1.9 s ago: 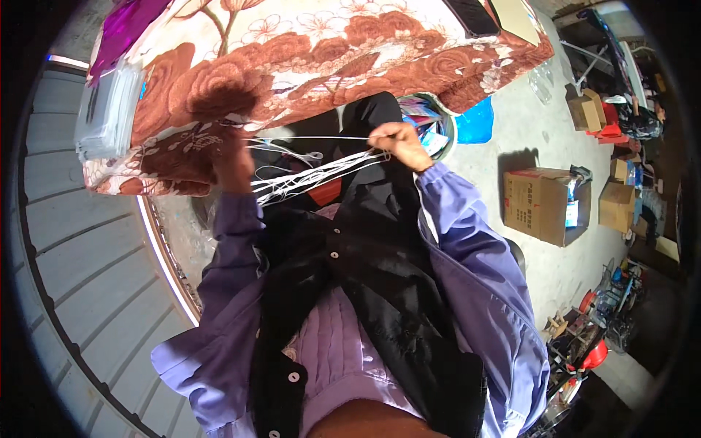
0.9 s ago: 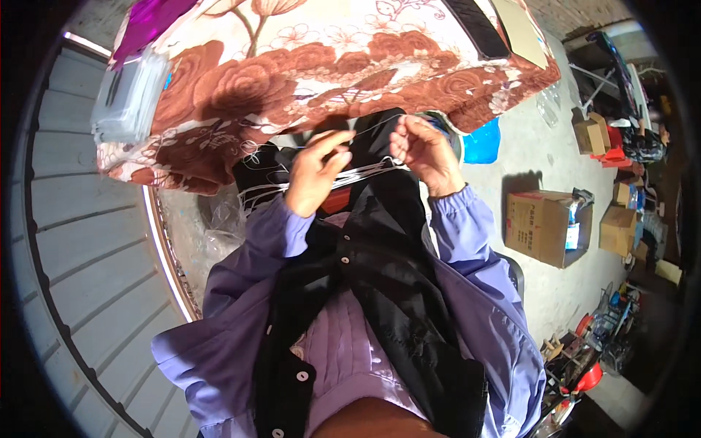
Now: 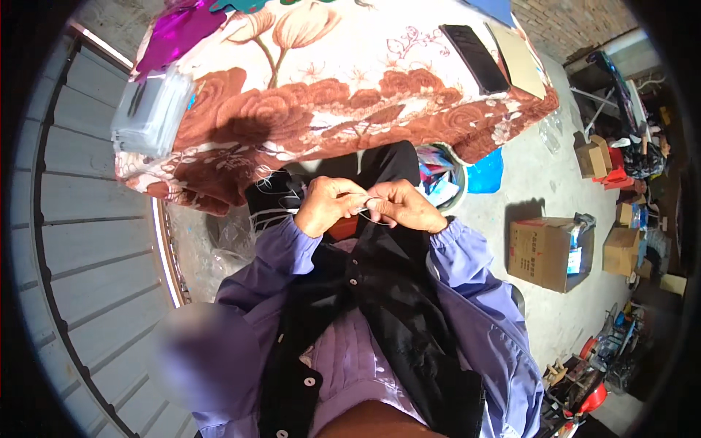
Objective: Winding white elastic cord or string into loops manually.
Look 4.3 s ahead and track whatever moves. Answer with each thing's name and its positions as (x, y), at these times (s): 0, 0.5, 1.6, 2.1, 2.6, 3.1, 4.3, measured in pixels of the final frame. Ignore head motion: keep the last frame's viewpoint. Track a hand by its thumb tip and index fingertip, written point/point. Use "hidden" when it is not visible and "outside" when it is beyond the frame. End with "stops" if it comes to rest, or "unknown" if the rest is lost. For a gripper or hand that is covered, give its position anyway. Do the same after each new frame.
single white elastic cord: (367, 205) (352, 191) (349, 188) (351, 187) (351, 188) (345, 172) (334, 157)
left hand: (365, 199)/(366, 201) (347, 170)/(355, 170) (346, 187)/(354, 189) (343, 190)/(356, 194) (347, 196)/(359, 185) (339, 190)/(355, 179) (322, 179)/(344, 154)
right hand: (373, 201)/(367, 201) (355, 208)/(349, 213) (359, 185)/(359, 196) (362, 177)/(361, 189) (362, 185)/(361, 194) (353, 197)/(356, 206) (360, 187)/(360, 198)

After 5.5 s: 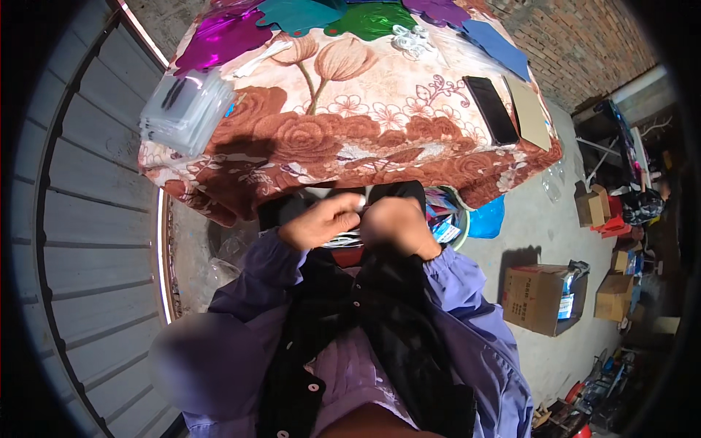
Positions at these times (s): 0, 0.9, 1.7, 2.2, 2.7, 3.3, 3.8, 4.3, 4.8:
bundle of white elastic cords: (344, 240) (352, 219) (401, 215) (382, 200) (315, 227) (314, 247) (304, 247) (303, 247) (263, 262)
single white elastic cord: (360, 201) (283, 189) (353, 221) (389, 259) (342, 253) (320, 270) (310, 264) stops
left hand: (355, 217)/(370, 208) (142, 201)/(142, 197) (347, 204)/(337, 214) (356, 179)/(354, 181) (200, 221)/(195, 229) (217, 284)/(224, 297) (259, 269)/(253, 266) (274, 261)/(275, 266) (234, 259)/(240, 259)
right hand: (375, 213)/(375, 225) (433, 198)/(438, 205) (367, 281)/(368, 282) (397, 284)/(399, 289) (439, 265)/(438, 264) (426, 258)/(430, 259) (334, 254)/(331, 249) (333, 251)/(334, 252) (353, 238)/(355, 240)

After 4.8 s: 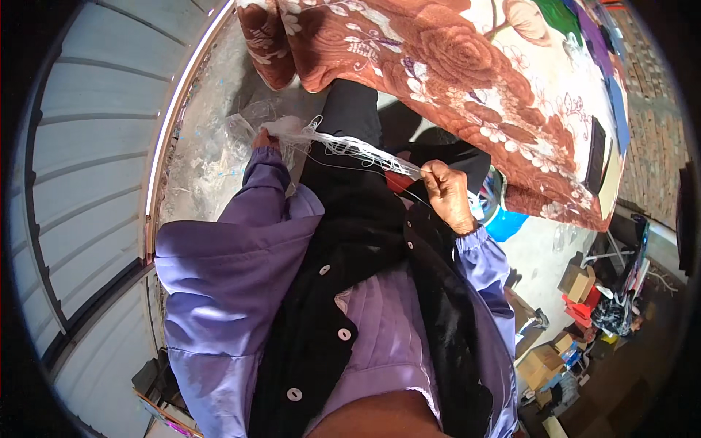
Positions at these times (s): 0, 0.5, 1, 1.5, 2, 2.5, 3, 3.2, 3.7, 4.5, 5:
bundle of white elastic cords: (350, 148) (353, 149) (369, 152) (358, 148) (280, 113) (286, 109) (293, 114) (308, 109) (305, 111) (376, 154) (375, 158)
single white elastic cord: (350, 169) (349, 168) (355, 169) (347, 167) (335, 161) (340, 162) (342, 162) (346, 163) (346, 163) (349, 163) (367, 167)
left hand: (263, 126)/(269, 128) (285, 138)/(281, 143) (288, 132)/(289, 138) (247, 124)/(249, 126) (249, 81)/(257, 76) (243, 82)/(253, 77) (252, 80)/(260, 77) (270, 94)/(271, 84) (291, 106)/(294, 97) (211, 112)/(213, 110) (202, 120)/(204, 121)
right hand: (427, 172)/(427, 175) (420, 169)/(421, 171) (426, 155)/(431, 145) (408, 163)/(406, 159) (321, 108)/(321, 102) (320, 91)/(328, 75) (315, 100)/(314, 94) (321, 96)/(318, 86) (337, 84)/(340, 78) (424, 195)/(417, 189) (435, 190)/(435, 188)

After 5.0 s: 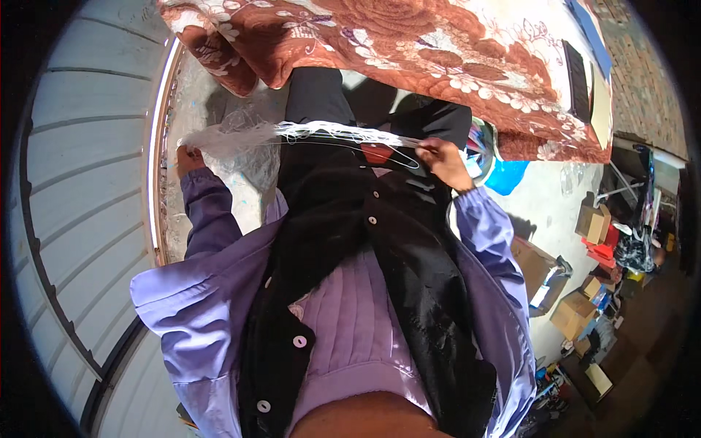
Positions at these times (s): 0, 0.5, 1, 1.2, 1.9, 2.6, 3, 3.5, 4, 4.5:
bundle of white elastic cords: (307, 130) (308, 129) (314, 124) (316, 124) (341, 127) (366, 130) (343, 125) (338, 124) (367, 137) (367, 137)
single white elastic cord: (350, 149) (373, 116) (373, 111) (383, 118) (467, 151) (389, 151) (335, 147) (358, 155) (319, 152) (388, 37)
left hand: (181, 145)/(183, 145) (189, 147)/(187, 153) (189, 145)/(188, 150) (188, 143)/(187, 148) (233, 136)/(230, 137) (278, 132)/(272, 129) (201, 150)/(196, 153) (203, 166)/(191, 162) (225, 122)/(228, 115) (314, 55)/(311, 74)
right hand: (417, 154)/(416, 152) (451, 122)/(447, 119) (469, 115)/(465, 115) (487, 117)/(483, 109) (512, 146)/(509, 145) (502, 155)/(497, 155) (525, 161)/(525, 162) (584, 209)/(582, 210) (429, 105)/(420, 75) (441, 40)/(428, 52)

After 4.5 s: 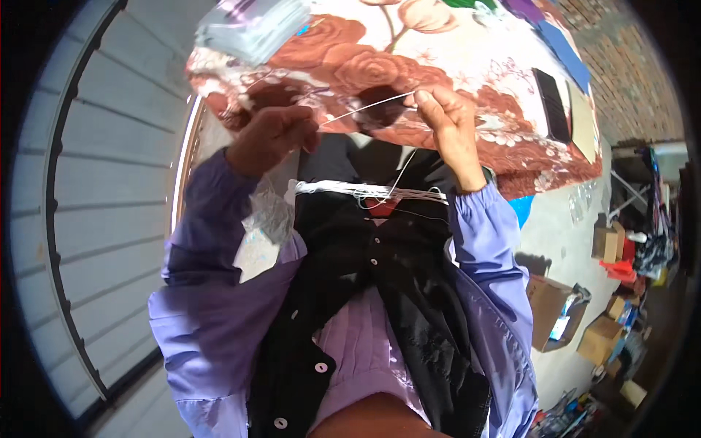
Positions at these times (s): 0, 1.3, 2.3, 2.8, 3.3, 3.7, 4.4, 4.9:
single white elastic cord: (370, 106) (445, 158) (450, 125) (445, 124) (441, 113) (440, 134) (434, 131) hidden
left hand: (315, 127)/(315, 142) (438, 157)/(453, 157) (444, 142)/(450, 141) (438, 140)/(450, 144) (437, 130)/(445, 130) (436, 129)/(444, 141) (431, 125)/(435, 130) (387, 146)/(390, 136)
right hand: (414, 102)/(405, 114) (466, 137)/(456, 150) (459, 146)/(452, 161) (452, 143)/(446, 156) (446, 136)/(442, 150) (443, 130)/(440, 145) (442, 137)/(438, 132) (505, 102)/(507, 88)

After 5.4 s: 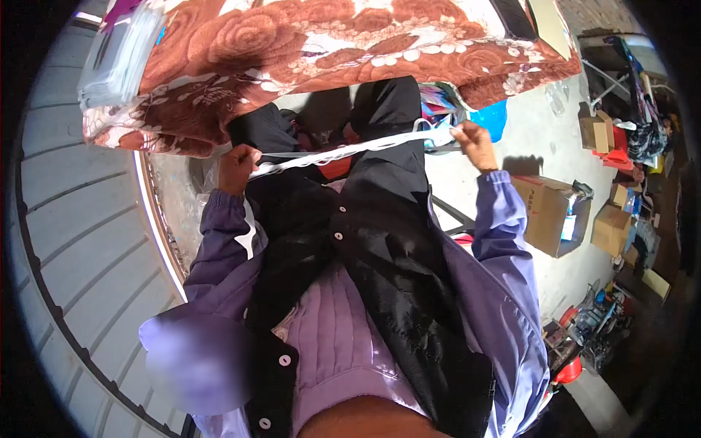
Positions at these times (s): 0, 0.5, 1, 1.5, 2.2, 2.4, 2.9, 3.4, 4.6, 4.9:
bundle of white elastic cords: (345, 151) (315, 159) (332, 153) (332, 152) (321, 149) (271, 155) (332, 146) (361, 147) stops
single white elastic cord: (285, 154) (309, 127) (348, 116) (336, 138) (266, 151) (249, 151) (307, 89) (359, 64) (312, 142) (333, 132)
left hand: (254, 153)/(257, 156) (252, 124)/(256, 125) (235, 160)/(233, 161) (240, 154)/(241, 153) (239, 151)/(242, 150) (240, 146)/(243, 145) (228, 158)/(227, 154) (291, 115)/(301, 117) (311, 122)/(318, 125) (321, 145)/(329, 152)
right hand: (451, 135)/(456, 137) (368, 141)/(360, 123) (521, 97)/(517, 98) (472, 122)/(478, 114) (274, 104)/(266, 96) (247, 158)/(242, 159) (459, 18)/(439, 14) (414, 46)/(410, 55) (324, 156)/(324, 163) (345, 133)/(341, 139)

